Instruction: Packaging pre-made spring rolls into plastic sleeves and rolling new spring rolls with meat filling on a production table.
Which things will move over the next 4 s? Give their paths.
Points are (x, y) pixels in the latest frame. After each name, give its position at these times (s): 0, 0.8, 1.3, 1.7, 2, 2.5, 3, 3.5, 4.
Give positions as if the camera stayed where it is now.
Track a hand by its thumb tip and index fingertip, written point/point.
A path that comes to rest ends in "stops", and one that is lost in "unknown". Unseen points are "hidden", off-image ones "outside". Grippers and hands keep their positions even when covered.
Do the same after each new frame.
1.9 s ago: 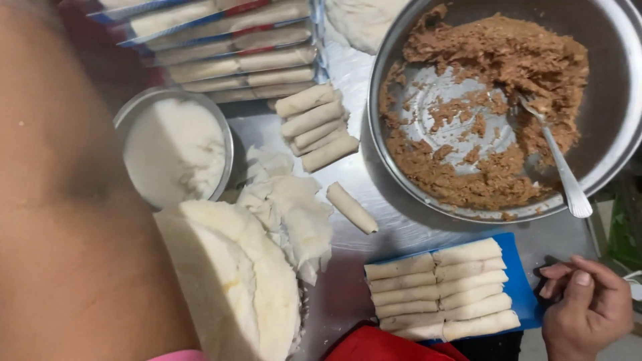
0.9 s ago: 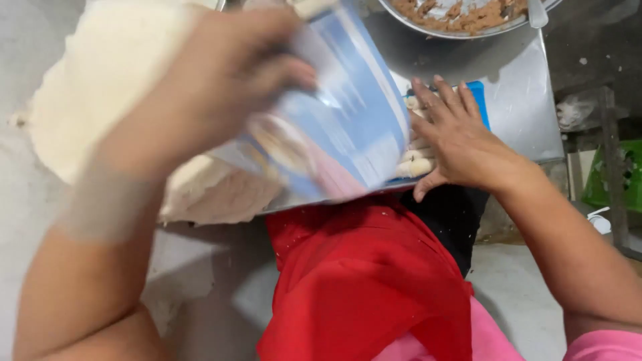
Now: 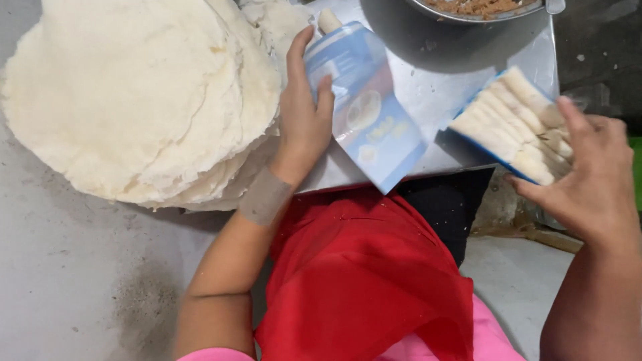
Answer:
blue plastic loading sheet: (522, 135) (496, 157) (483, 176) (477, 156) (477, 170) (473, 181) (494, 148) (500, 155) (491, 166)
batch of spring rolls in two rows: (520, 130) (493, 154) (480, 174) (473, 155) (471, 169) (468, 180) (484, 144) (490, 150) (487, 163)
printed blue plastic sleeve: (363, 105) (378, 84) (361, 97) (366, 98) (365, 98) (365, 100) (366, 103) (373, 99) (373, 113)
left hand: (327, 80)/(315, 37) (418, 125)/(420, 127) (397, 141)/(396, 143) (390, 147)/(392, 148) (392, 147)/(388, 146) (386, 151)/(384, 153) (390, 157)/(388, 157) (394, 149)/(399, 152) (404, 162)/(395, 161)
right hand: (514, 190)/(557, 102) (485, 200)/(528, 128) (482, 222)/(516, 143) (473, 200)/(504, 126) (480, 216)/(501, 138) (481, 222)/(497, 142) (479, 188)/(522, 126) (487, 192)/(530, 133) (486, 206)/(529, 143)

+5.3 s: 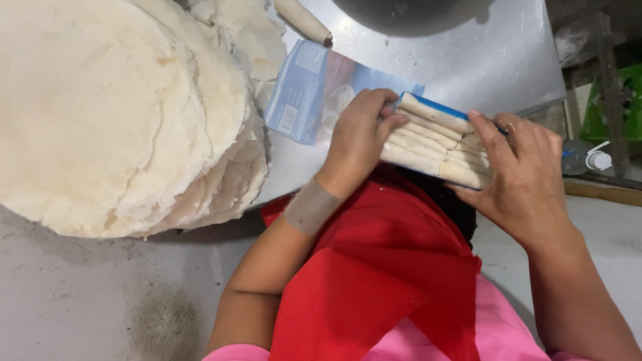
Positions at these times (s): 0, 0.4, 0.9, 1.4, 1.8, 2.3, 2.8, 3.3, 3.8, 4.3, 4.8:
blue plastic loading sheet: (456, 145) (451, 150) (446, 137) (431, 139) (410, 132) (402, 124) (412, 124) (391, 119) (391, 100) (393, 96) (390, 107)
batch of spring rolls in two rows: (443, 143) (438, 148) (434, 132) (422, 136) (390, 122) (390, 117) (402, 112) (381, 105) (383, 81) (383, 80) (379, 93)
printed blue plastic sleeve: (336, 98) (338, 100) (335, 78) (326, 78) (333, 83) (331, 77) (350, 58) (345, 55) (359, 37) (367, 57) (373, 88)
left hand: (406, 118)/(396, 98) (390, 106)/(392, 109) (395, 116)/(391, 130) (399, 111)/(401, 131) (406, 112)/(403, 123) (337, 136)/(323, 110) (397, 134)/(396, 86) (345, 116)/(388, 57) (356, 124)/(419, 85) (369, 137)/(418, 60) (380, 140)/(402, 92)
right hand: (452, 183)/(474, 117) (449, 190)/(456, 125) (434, 183)/(459, 113) (413, 178)/(447, 109) (403, 173)/(433, 104) (390, 166)/(420, 92) (398, 171)/(455, 81) (390, 169)/(450, 66) (420, 165)/(409, 153) (429, 159)/(423, 165) (422, 175)/(417, 177)

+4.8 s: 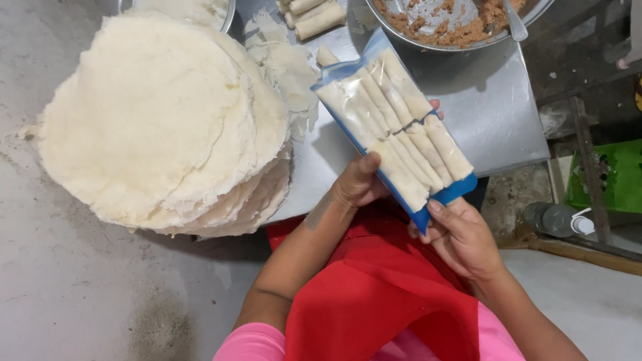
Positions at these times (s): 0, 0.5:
blue plastic loading sheet: (404, 142) (432, 145)
batch of spring rolls in two rows: (396, 130) (420, 135)
printed blue plastic sleeve: (391, 125) (418, 133)
left hand: (394, 169)/(414, 133) (412, 190)/(416, 190)
right hand: (429, 202)/(424, 204) (473, 175)/(474, 151)

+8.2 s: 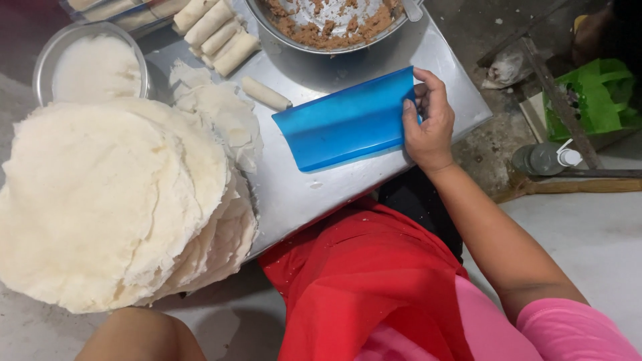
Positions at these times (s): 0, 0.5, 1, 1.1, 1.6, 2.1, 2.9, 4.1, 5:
blue plastic loading sheet: (349, 120) (348, 121) (361, 117) (387, 115) (418, 84) (405, 85) (196, 75) stops
metal fork: (411, 9) (411, 9) (411, 9) (411, 9) (411, 9) (411, 9) (411, 9) hidden outside
thin round spring roll wrapper: hidden hidden hidden hidden (58, 233) (56, 226) (8, 224) (312, 144) (313, 156)
right hand: (410, 102)/(417, 74) (415, 104)/(420, 71) (423, 99)/(434, 66) (446, 102)/(456, 68) (486, 105)/(492, 94) (439, 132)/(443, 108) unknown

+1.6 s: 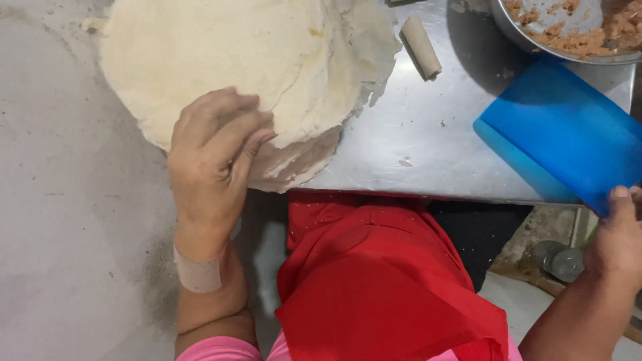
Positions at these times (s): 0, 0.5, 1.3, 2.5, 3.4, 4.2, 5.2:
blue plastic loading sheet: (567, 132) (573, 127) (387, 29) stops
metal fork: outside outside outside hidden outside (492, 183) (503, 187)
thin round spring roll wrapper: (221, 58) (225, 49) (204, 16) (463, 127) (454, 139) (452, 132) (456, 132)
left hand: (274, 125)/(269, 118) (272, 82)/(251, 70) (187, 60)/(182, 44) (428, 171)/(434, 170) (422, 175)/(437, 167) (418, 177)/(418, 182) (418, 177)/(418, 179)
right hand: (618, 193)/(630, 187) (564, 191)/(590, 172) unknown

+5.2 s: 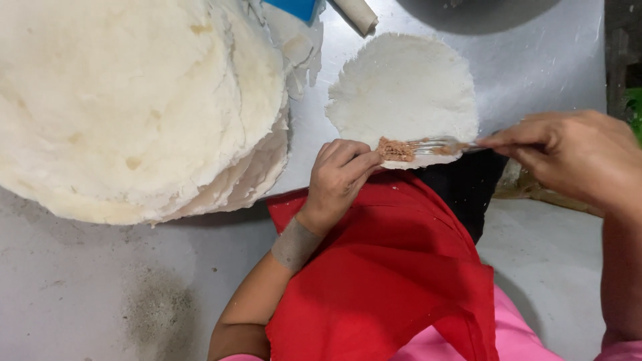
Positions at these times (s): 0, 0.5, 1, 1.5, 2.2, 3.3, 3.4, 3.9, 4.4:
metal fork: (469, 146) (582, 47) hidden hidden hidden hidden hidden hidden hidden
thin round spring roll wrapper: (403, 100) (403, 99) (406, 96) (400, 91) (401, 80) (432, 107) (430, 106) (414, 114) (415, 101)
left hand: (379, 156)/(378, 160) (382, 156)/(380, 157) (386, 157)/(383, 154) (393, 136)/(388, 125) (392, 111)/(392, 100) (402, 139)/(424, 131) (404, 141)/(420, 134) (399, 140)/(402, 131) (398, 124)/(401, 113)
right hand: (504, 146)/(484, 138) (596, 79)/(564, 70) (606, 16)/(602, 13) (393, 139)/(401, 132) (395, 106)/(401, 99) (449, 128)/(462, 142) (443, 127)/(454, 135) (418, 143)/(427, 131) (424, 122)/(432, 108)

